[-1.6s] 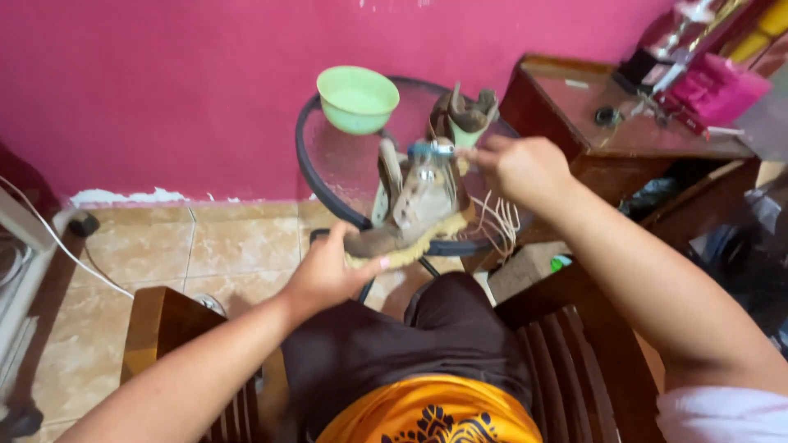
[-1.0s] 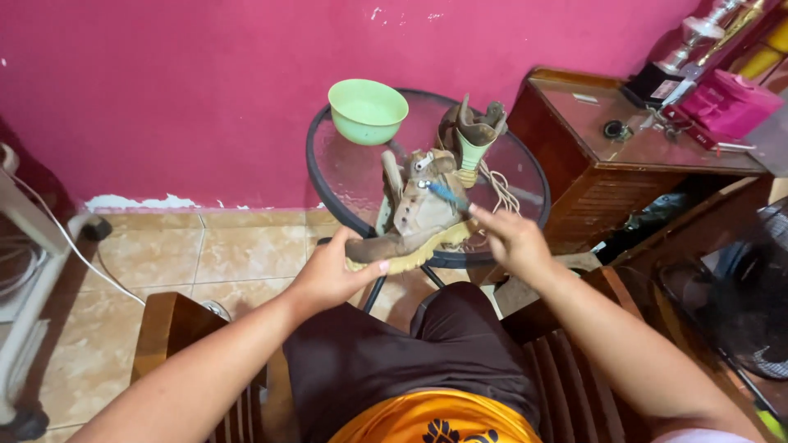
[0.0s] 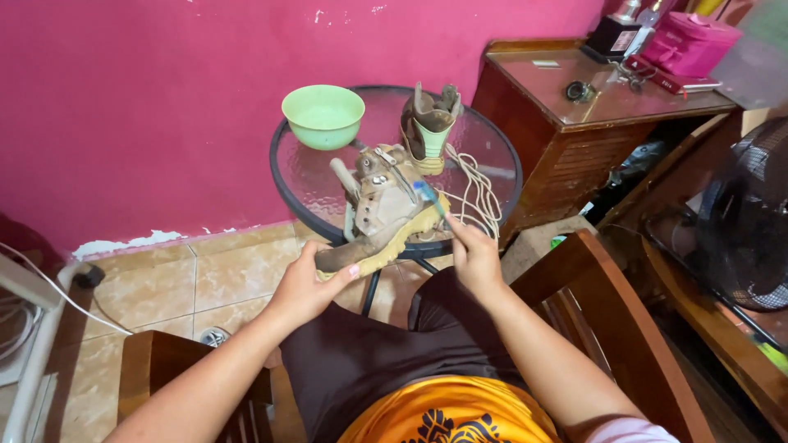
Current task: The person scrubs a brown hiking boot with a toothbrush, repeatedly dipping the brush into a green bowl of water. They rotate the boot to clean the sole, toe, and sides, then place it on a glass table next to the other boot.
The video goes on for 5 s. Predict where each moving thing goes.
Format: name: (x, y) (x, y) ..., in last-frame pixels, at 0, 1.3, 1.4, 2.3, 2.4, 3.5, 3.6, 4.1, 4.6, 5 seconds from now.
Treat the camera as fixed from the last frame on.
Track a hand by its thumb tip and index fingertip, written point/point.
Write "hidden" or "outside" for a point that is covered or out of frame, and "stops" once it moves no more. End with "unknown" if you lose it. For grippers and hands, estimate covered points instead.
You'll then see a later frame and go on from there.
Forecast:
right hand: (457, 236)/(446, 219) (447, 252)/(440, 245) (455, 239)/(452, 230) (462, 233)/(457, 229) (454, 236)/(450, 229) (464, 223)/(459, 225) (464, 229)/(460, 230) (463, 228)/(459, 224) (463, 222)/(456, 219) (460, 232)/(455, 226)

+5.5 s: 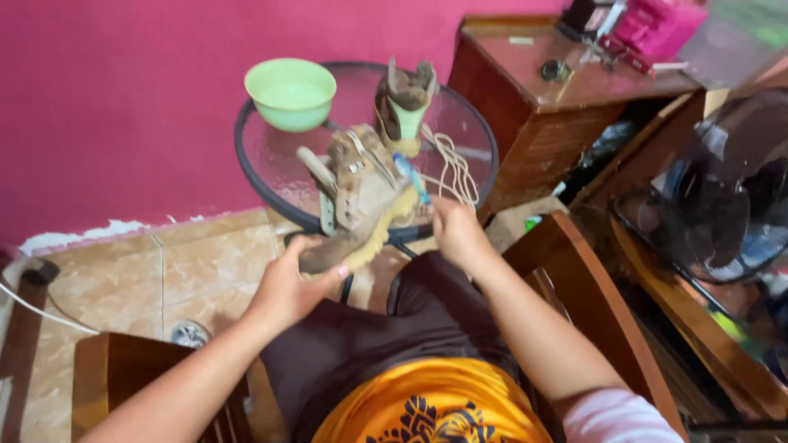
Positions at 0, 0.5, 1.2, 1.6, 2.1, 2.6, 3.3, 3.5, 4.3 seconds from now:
left hand: (345, 271)/(322, 242) (352, 274)/(325, 245) (358, 274)/(331, 246) (356, 276)/(330, 247) (359, 291)/(331, 254) (348, 273)/(328, 249) (349, 268)/(325, 243) (354, 278)/(328, 248) (345, 274)/(323, 253)
right hand: (428, 210)/(418, 202) (430, 219)/(421, 192) (433, 215)/(420, 192) (434, 211)/(416, 189) (470, 225)/(449, 197) (435, 232)/(427, 204) (436, 252)/(424, 227) (433, 209)/(418, 186) (435, 211)/(417, 176)

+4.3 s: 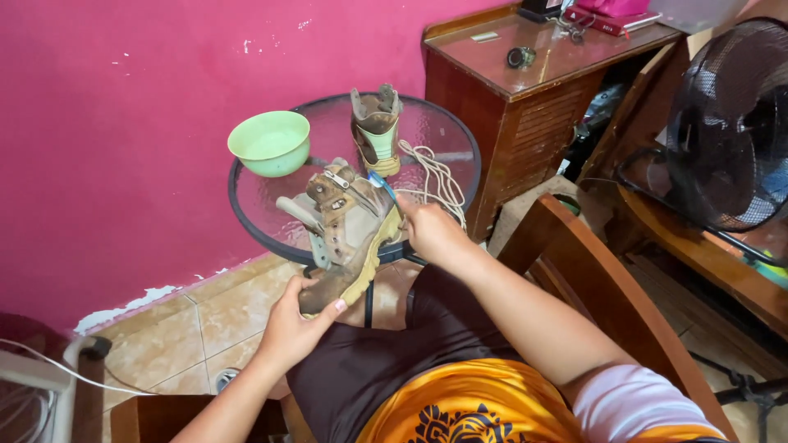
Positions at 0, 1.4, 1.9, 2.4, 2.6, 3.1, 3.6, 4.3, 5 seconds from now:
right hand: (418, 224)/(395, 195) (431, 255)/(408, 218) (430, 250)/(404, 206) (418, 257)/(399, 226) (421, 254)/(401, 227) (410, 271)/(393, 244) (413, 232)/(396, 214) (414, 232)/(386, 207) (403, 236)/(381, 209)

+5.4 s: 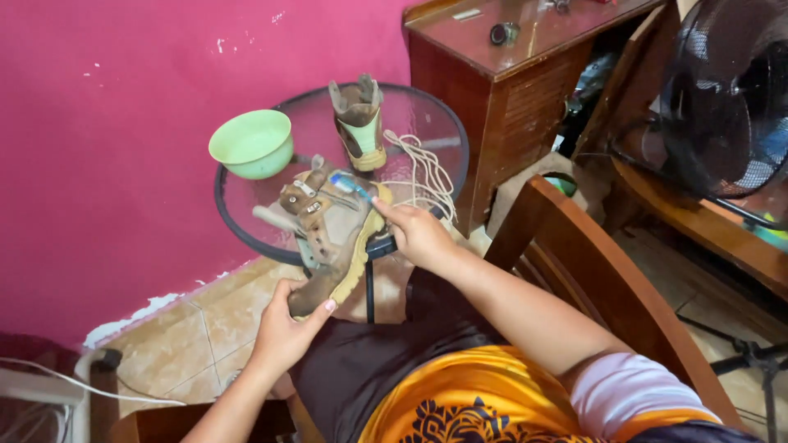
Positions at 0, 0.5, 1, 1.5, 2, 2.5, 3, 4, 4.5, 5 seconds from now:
left hand: (330, 303)/(309, 292) (332, 307)/(311, 292) (338, 307)/(311, 281) (322, 306)/(296, 273) (259, 319)/(245, 274) (246, 327)/(227, 278) (246, 306)/(218, 265) (253, 270)/(228, 266) stops
right hand: (398, 223)/(373, 197) (388, 233)/(367, 211) (419, 220)/(400, 202) (415, 178)/(398, 158) (320, 120)/(315, 113) (281, 124)/(288, 129) (281, 118)/(283, 124) (348, 223)/(328, 214) (357, 249)/(335, 236) (365, 225)/(349, 208)

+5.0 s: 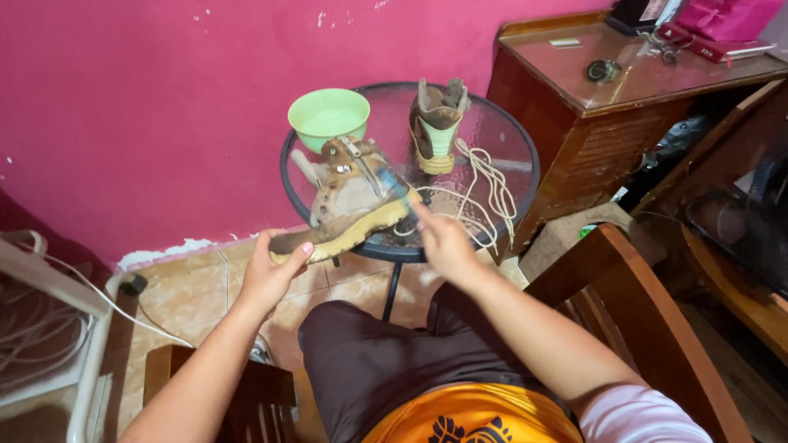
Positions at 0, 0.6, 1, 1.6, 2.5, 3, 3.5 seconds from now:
left hand: (309, 244)/(286, 232) (314, 250)/(293, 236) (316, 251)/(294, 236) (317, 253)/(292, 238) (327, 255)/(299, 238) (319, 246)/(299, 243) (315, 240)/(295, 241)
right hand: (421, 227)/(410, 207) (420, 239)/(407, 210) (441, 232)/(420, 205) (423, 218)/(405, 193) (436, 240)/(418, 216) (439, 238)/(422, 211) (403, 269)/(383, 239)

